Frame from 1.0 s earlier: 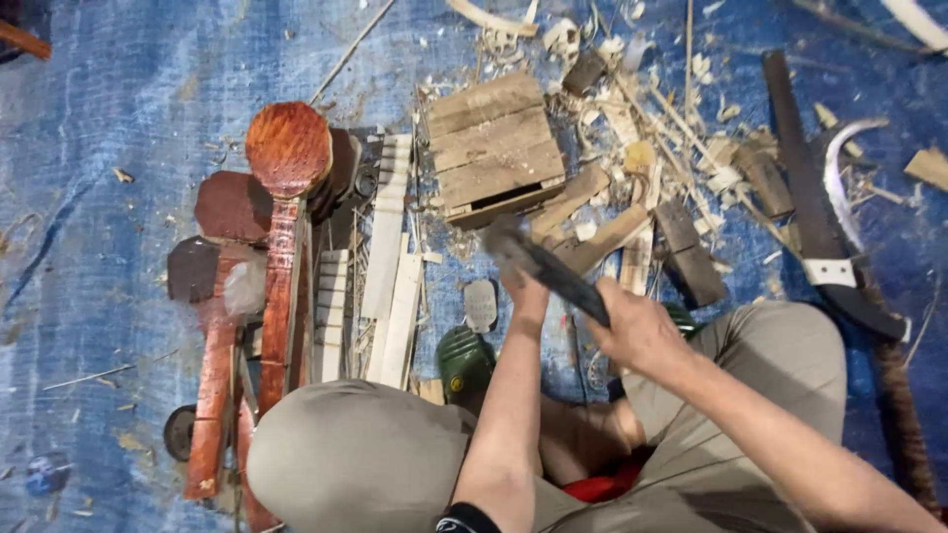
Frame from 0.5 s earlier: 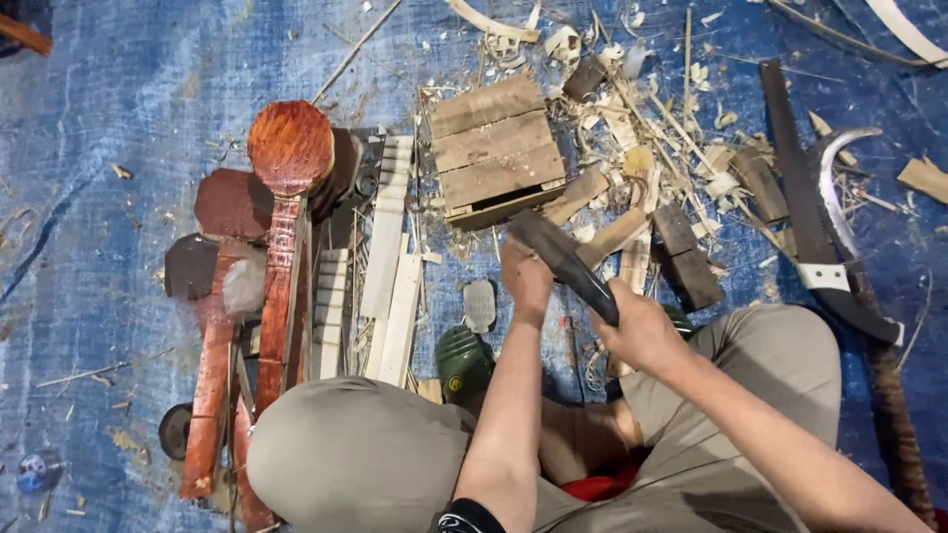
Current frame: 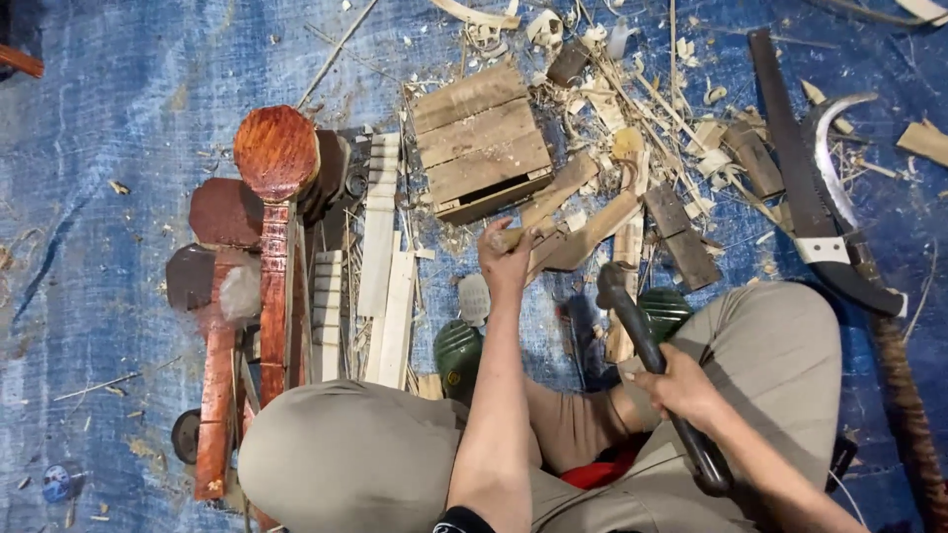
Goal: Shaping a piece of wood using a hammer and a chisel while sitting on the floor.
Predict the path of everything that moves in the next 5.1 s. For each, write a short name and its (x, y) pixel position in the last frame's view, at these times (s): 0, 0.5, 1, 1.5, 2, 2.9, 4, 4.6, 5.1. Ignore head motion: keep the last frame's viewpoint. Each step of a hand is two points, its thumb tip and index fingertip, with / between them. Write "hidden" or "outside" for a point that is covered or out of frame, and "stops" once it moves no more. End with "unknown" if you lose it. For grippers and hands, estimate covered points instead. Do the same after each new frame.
claw hammer with black handle: (652, 360) (636, 341) (585, 277) (578, 276) (637, 351) (643, 350) (599, 279) (555, 300) (622, 298)
chisel with wooden handle: (515, 237) (524, 238) (525, 242) (516, 245) (508, 247) (485, 253) (515, 235) stops
left hand: (531, 228)/(506, 218) (545, 231)/(533, 224) (550, 229)/(533, 216) (555, 227)/(531, 214) (523, 237)/(505, 232) (503, 244)/(480, 242) (537, 234)/(522, 227) (526, 242)/(520, 238) (531, 231)/(508, 219)
right hand: (634, 375)/(646, 375) (620, 361)/(631, 357) (594, 322)/(611, 309) (591, 321)/(611, 305) (617, 363)/(626, 366) (621, 363)/(631, 363) (590, 344)/(613, 325) (575, 350)/(584, 332) (605, 333)/(619, 330)

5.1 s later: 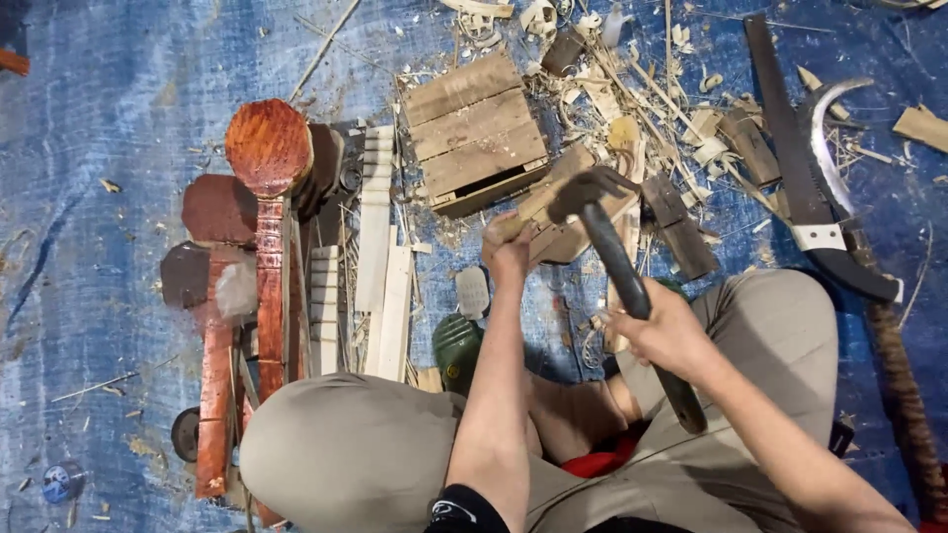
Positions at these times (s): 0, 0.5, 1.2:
claw hammer with black handle: (625, 281) (651, 326) (637, 317)
chisel with wooden handle: (512, 225) (505, 233) (474, 253)
left hand: (533, 218)/(510, 206) (525, 225)/(510, 217) (456, 252)/(442, 258)
right hand: (608, 317)/(622, 313) (630, 337)/(639, 341) (617, 328)/(625, 328)

